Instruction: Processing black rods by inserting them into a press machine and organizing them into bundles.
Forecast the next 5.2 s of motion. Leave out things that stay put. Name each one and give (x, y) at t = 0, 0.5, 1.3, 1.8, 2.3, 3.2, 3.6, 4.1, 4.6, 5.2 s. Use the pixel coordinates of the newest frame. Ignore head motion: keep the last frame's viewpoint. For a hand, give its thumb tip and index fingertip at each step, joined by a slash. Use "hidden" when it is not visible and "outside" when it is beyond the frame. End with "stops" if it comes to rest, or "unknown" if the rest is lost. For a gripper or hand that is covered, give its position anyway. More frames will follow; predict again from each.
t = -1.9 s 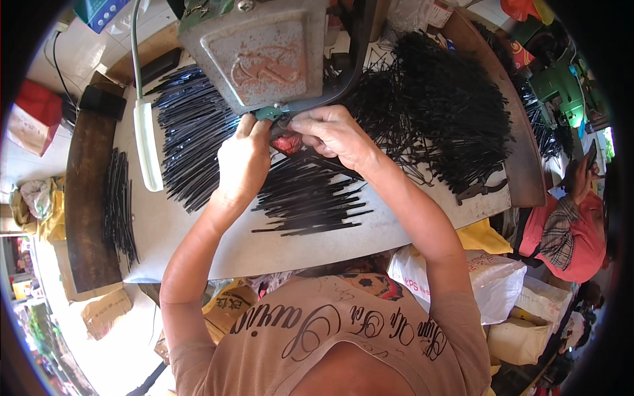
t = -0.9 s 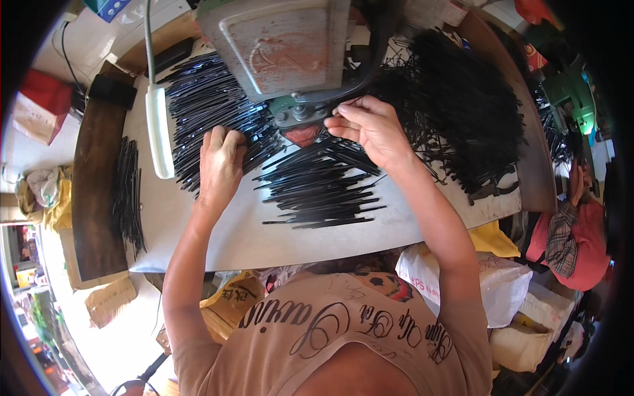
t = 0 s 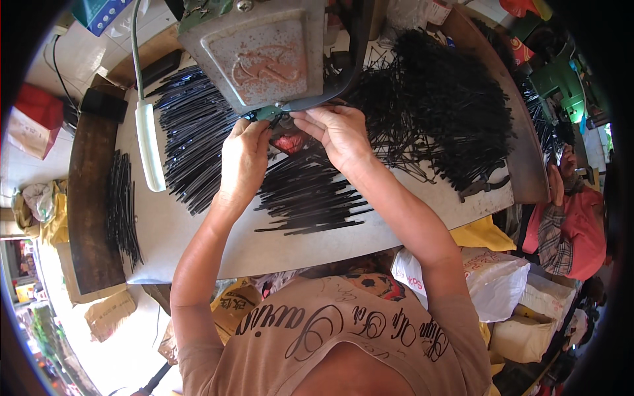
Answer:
black hinged rod assembly: (302, 116) (301, 115) (289, 174) (288, 125) (282, 116) (299, 135) (288, 180) (266, 193) (264, 202) (264, 186)
left hand: (267, 131)/(267, 123) (261, 137)/(265, 124) (289, 178)/(288, 181) (268, 125)/(280, 133) (256, 114)/(266, 121) (256, 129)/(264, 129) (251, 135)/(261, 133) (255, 141)/(254, 142) (270, 153)/(268, 149) (278, 142)/(278, 128)
right hand: (311, 105)/(306, 104) (315, 104)/(312, 103) (291, 141)/(288, 146) (324, 98)/(313, 101) (317, 99)/(308, 100) (422, 133)/(420, 123) (416, 142)/(416, 133) (344, 137)/(350, 132) (292, 140)/(295, 141) (298, 121)/(298, 129)

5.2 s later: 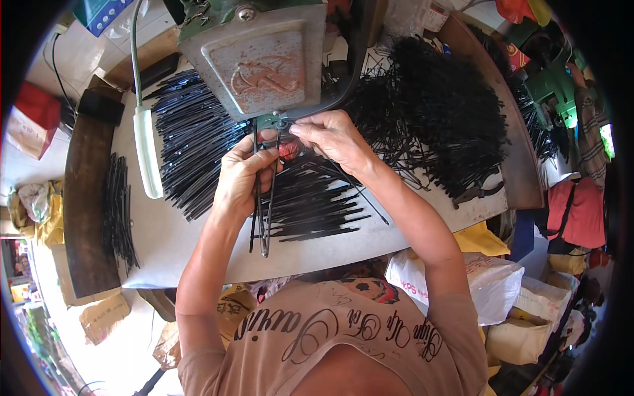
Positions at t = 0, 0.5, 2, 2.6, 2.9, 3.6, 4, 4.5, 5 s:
black hinged rod assembly: (261, 193) (260, 192) (266, 193) (242, 198) (211, 203) (145, 214) stops
thin black wire rod: (352, 183) (351, 181) (300, 196) hidden hidden hidden hidden hidden hidden
short black rod: hidden hidden hidden hidden hidden hidden (273, 157) (260, 142) (240, 146)
black hinged rod assembly: hidden hidden hidden hidden hidden hidden (347, 139) (335, 154) (330, 163)
left hand: (275, 149)/(274, 134) (276, 147)/(275, 131) (277, 138)/(280, 144) (242, 138)/(240, 144) (170, 174)/(158, 163) (285, 175)/(283, 171) (263, 168)/(270, 163) (262, 143)/(265, 132) (243, 145)/(243, 140)
right hand: (295, 128)/(295, 136) (292, 125)/(293, 135) (284, 128)/(282, 142) (364, 135)/(369, 129) (363, 131)/(367, 125) (370, 136)/(368, 129) (354, 130)/(355, 128) (330, 149)/(328, 142) (300, 134)/(299, 141)

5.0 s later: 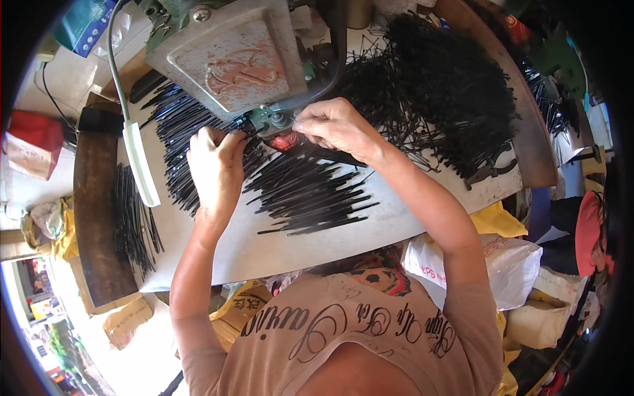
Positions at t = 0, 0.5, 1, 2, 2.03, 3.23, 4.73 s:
short black rod: (238, 144) (255, 142) (259, 133) (259, 132) (259, 132) hidden hidden
black hinged rod assembly: (332, 151) (328, 151) (326, 149) (323, 147) (323, 147) (311, 148) (284, 117)
left hand: (241, 143)/(240, 137) (263, 146)/(265, 136) (261, 140)/(260, 129) (260, 139)/(259, 127) (261, 139)/(260, 127) (232, 164)/(230, 158) (254, 149)/(256, 130)
right hand: (297, 125)/(297, 132) (293, 123)/(291, 130) (292, 121)/(290, 126) (289, 121)/(289, 128) (288, 121)/(289, 129) (283, 119)/(284, 131) (303, 100)/(299, 98)

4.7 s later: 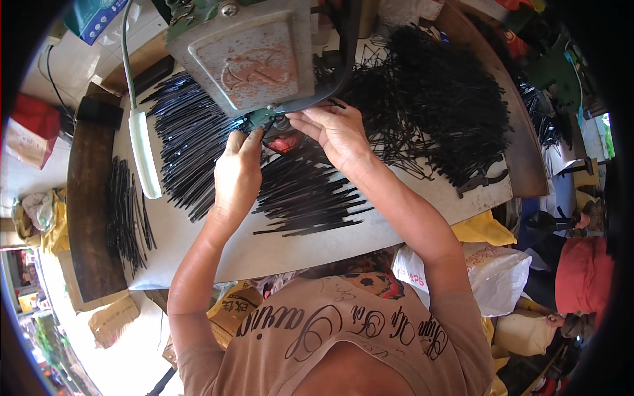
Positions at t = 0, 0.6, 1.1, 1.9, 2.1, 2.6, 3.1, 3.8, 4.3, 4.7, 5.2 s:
black hinged rod assembly: (287, 119) (272, 120) (242, 166) (285, 180) (285, 155) (282, 119) (283, 116) (285, 116) (281, 119) (280, 120) (274, 147)
left hand: (256, 149)/(259, 130) (234, 133)/(247, 115) (233, 147)/(239, 146) (286, 171)/(290, 188) (287, 177)/(284, 177) (255, 120)/(269, 129) (260, 119)/(270, 124) (263, 118)/(273, 121) (256, 121)/(268, 124) (257, 122)/(267, 123) (239, 132)/(244, 131)
right hand: (307, 104)/(303, 101) (296, 105)/(298, 102) (278, 134)/(289, 131) (307, 141)/(299, 144) (306, 129)/(300, 131) (322, 95)/(313, 95) (322, 96)/(314, 97) (327, 98)/(320, 99) (322, 98)/(314, 100) (315, 102)/(308, 104) (435, 143)/(431, 134)

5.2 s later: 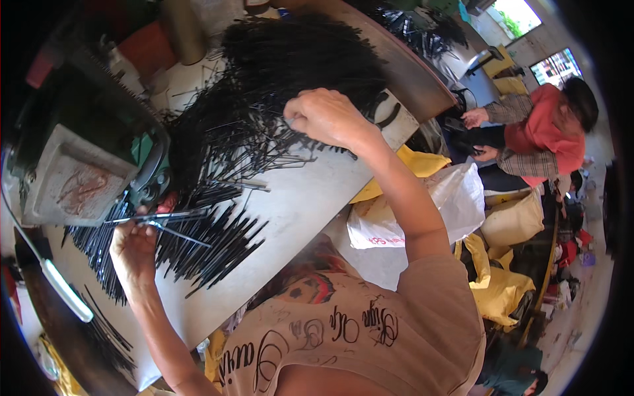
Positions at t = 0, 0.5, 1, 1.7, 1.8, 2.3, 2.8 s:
black hinged rod assembly: (158, 218) (154, 249) (142, 264) (170, 263) stops
thin black wire rod: hidden hidden hidden (245, 207) (234, 204) (225, 204) (224, 206)
left hand: (125, 223)/(129, 219) (130, 219)/(136, 212) (124, 223)/(131, 221) (153, 224)/(152, 218) stops
right hand: (296, 124)/(290, 117) (268, 133)/(268, 125) (187, 181)/(191, 172) (162, 193)/(169, 193) (160, 192)/(168, 196) (153, 188)/(160, 197) (152, 188)/(161, 199)

